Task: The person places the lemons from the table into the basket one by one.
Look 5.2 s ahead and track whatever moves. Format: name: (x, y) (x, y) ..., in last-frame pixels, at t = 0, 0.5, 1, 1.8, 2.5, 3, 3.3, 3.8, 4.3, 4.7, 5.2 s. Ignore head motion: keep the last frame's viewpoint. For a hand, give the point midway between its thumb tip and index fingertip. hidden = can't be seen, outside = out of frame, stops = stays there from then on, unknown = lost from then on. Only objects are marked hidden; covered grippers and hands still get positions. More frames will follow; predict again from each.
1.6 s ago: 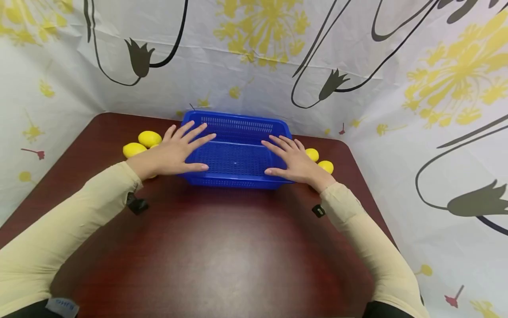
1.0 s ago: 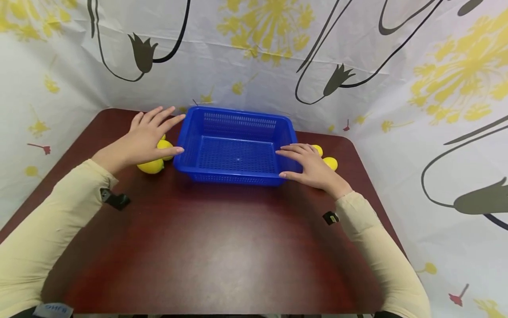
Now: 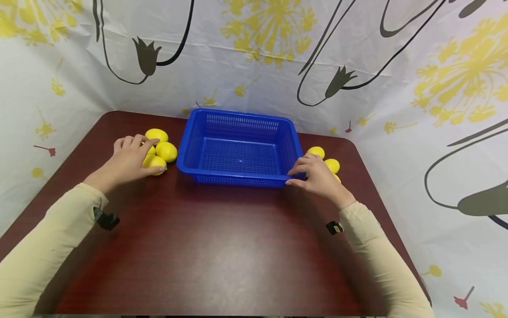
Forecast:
yellow lemon: (155, 164) (155, 164) (155, 166) (156, 170) (159, 157) (168, 142) (176, 134) (191, 128) (214, 122) (235, 121) (252, 120)
left hand: (165, 154) (163, 164) (161, 168) (163, 170) (167, 159) (175, 144) (183, 137) (198, 130) (221, 124) (241, 124) (258, 124)

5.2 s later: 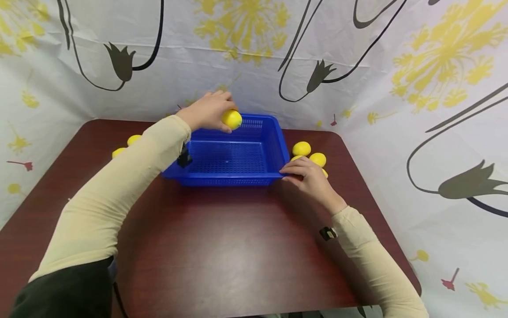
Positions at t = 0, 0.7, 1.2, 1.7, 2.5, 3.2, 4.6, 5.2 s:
yellow lemon: (232, 119) (243, 126) (251, 129) (255, 132) (258, 136) (260, 142) stops
left hand: (239, 123) (250, 128) (258, 132) (261, 134) (265, 139) (266, 144) (266, 145) (259, 130)

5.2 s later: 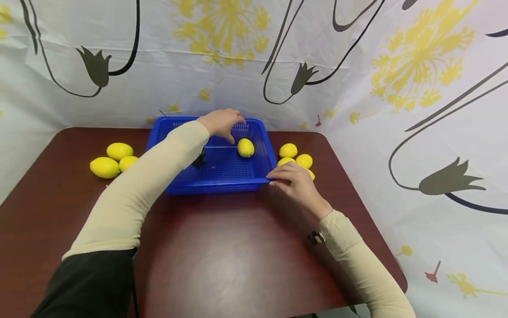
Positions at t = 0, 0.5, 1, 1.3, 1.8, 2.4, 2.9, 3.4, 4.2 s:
left hand: (245, 133) (233, 129) (207, 121) (182, 118) (143, 133) (138, 161) (140, 166) (143, 168) (145, 169)

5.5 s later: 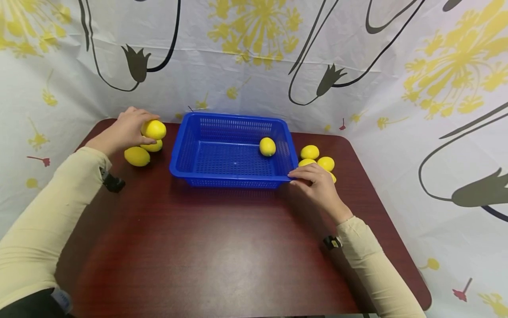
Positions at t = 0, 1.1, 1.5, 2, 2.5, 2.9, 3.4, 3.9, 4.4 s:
yellow lemon: (154, 130) (190, 118) (206, 120) (221, 123) (235, 125) (242, 128) (247, 130) (252, 133) (254, 137)
left hand: (162, 130) (197, 119) (213, 122) (228, 125) (241, 127) (247, 131) (253, 133) (257, 135) (259, 139)

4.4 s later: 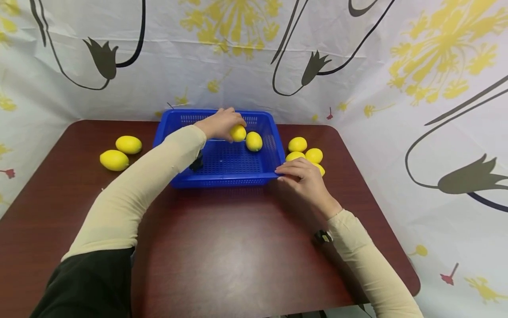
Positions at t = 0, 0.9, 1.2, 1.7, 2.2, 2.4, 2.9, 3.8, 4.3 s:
yellow lemon: (237, 133) (239, 139) (240, 141) (239, 143) (238, 143) (239, 143) (238, 142) (234, 144) (228, 145)
left hand: (244, 135) (246, 142) (246, 143) (246, 145) (245, 145) (245, 144) (245, 143) (242, 144) (240, 140)

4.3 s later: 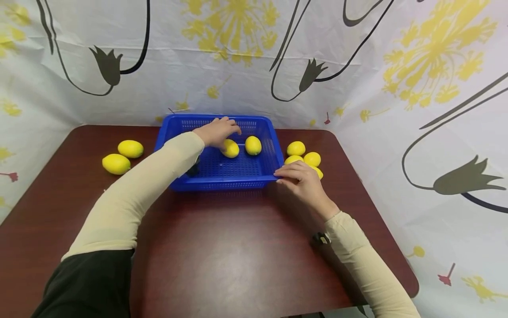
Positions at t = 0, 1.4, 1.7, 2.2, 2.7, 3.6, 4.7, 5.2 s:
left hand: (240, 143) (224, 129) (212, 125) (189, 121) (169, 121) (135, 137) (124, 163) (125, 167)

